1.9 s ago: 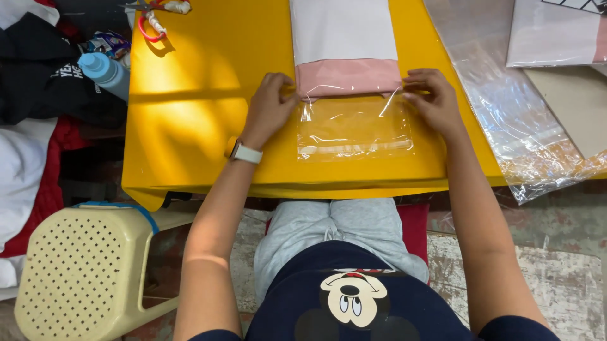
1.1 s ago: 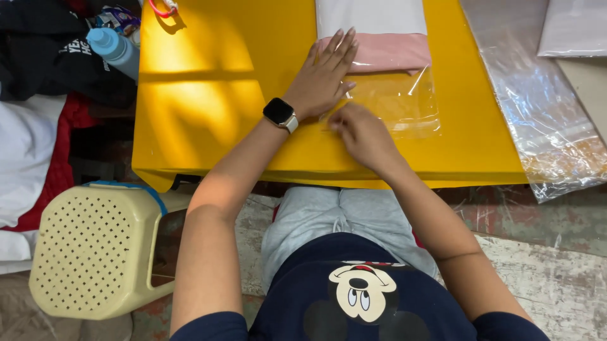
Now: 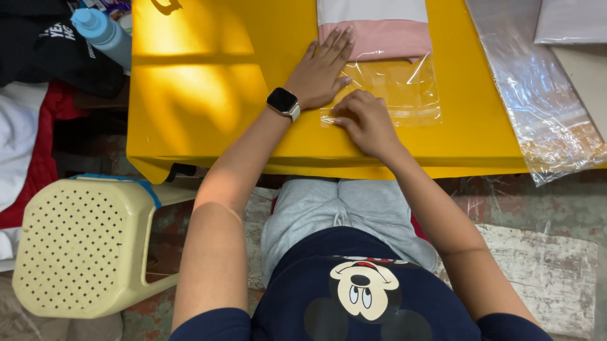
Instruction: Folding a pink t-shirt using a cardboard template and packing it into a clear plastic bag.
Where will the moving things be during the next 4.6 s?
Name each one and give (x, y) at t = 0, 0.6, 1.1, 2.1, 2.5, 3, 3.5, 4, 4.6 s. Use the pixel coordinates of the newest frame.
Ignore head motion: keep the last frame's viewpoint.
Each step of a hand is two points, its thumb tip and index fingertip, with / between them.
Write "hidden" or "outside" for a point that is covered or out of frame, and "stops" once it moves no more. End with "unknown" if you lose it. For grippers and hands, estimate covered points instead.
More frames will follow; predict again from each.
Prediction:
pink and white t-shirt in clear plastic bag: (374, 21) (375, 17) outside (367, 63) (378, 69) (374, 70) (368, 68) (374, 63) (371, 71)
thin adhesive backing strip: (391, 115) (468, 151) (468, 199) hidden hidden hidden hidden hidden hidden
left hand: (352, 77)/(355, 37) (353, 77)/(357, 35) (352, 81)/(356, 45) (321, 173)/(349, 146) (328, 126)/(339, 125) (314, 97)/(315, 103) (319, 102)/(314, 104) (361, 72)/(353, 31) (358, 97)/(354, 41)
right hand: (337, 119)/(334, 114) (499, 183)/(501, 185) (469, 187)/(466, 189) (431, 148)/(420, 134) (457, 94)/(435, 101) (437, 82)/(426, 96) (420, 85)/(413, 99) (424, 81)/(422, 98) (426, 64)/(419, 53)

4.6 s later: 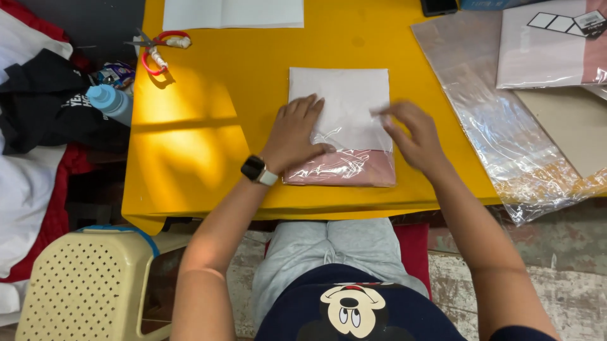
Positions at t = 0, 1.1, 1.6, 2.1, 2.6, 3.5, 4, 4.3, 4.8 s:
pink and white t-shirt in clear plastic bag: (340, 126) (339, 123) (336, 123) (335, 121) (335, 118) (328, 123) (325, 125) (325, 121) (317, 111)
left hand: (331, 149)/(323, 102) (340, 130)/(336, 89) (317, 81)/(297, 65) (331, 155)/(330, 133) (331, 157)/(329, 132) (316, 151)/(310, 120) (326, 104)/(315, 77) (321, 106)/(314, 80) (288, 79)/(282, 81)
right hand: (381, 124)/(375, 114) (385, 66)/(404, 49) (418, 73)/(418, 71) (396, 144)/(392, 156) (392, 137)/(399, 152) (410, 135)/(418, 110) (326, 105)/(325, 78) (326, 109)/(319, 84) (359, 69)/(364, 76)

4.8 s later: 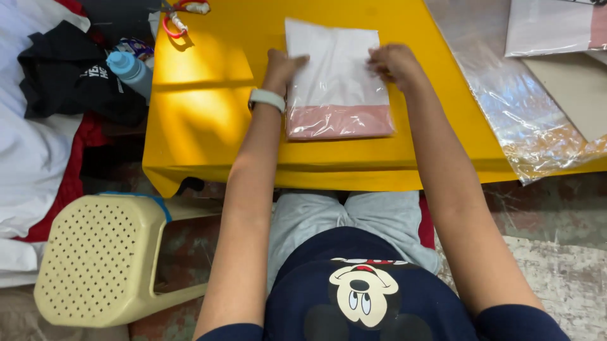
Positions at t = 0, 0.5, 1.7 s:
pink and white t-shirt in clear plastic bag: (337, 81) (345, 117) (372, 89)
left hand: (306, 56)/(299, 60) (297, 43)/(279, 53) (341, 88)/(331, 63)
right hand: (375, 46)/(379, 54) (521, 133)/(486, 110) (399, 74)/(396, 49)

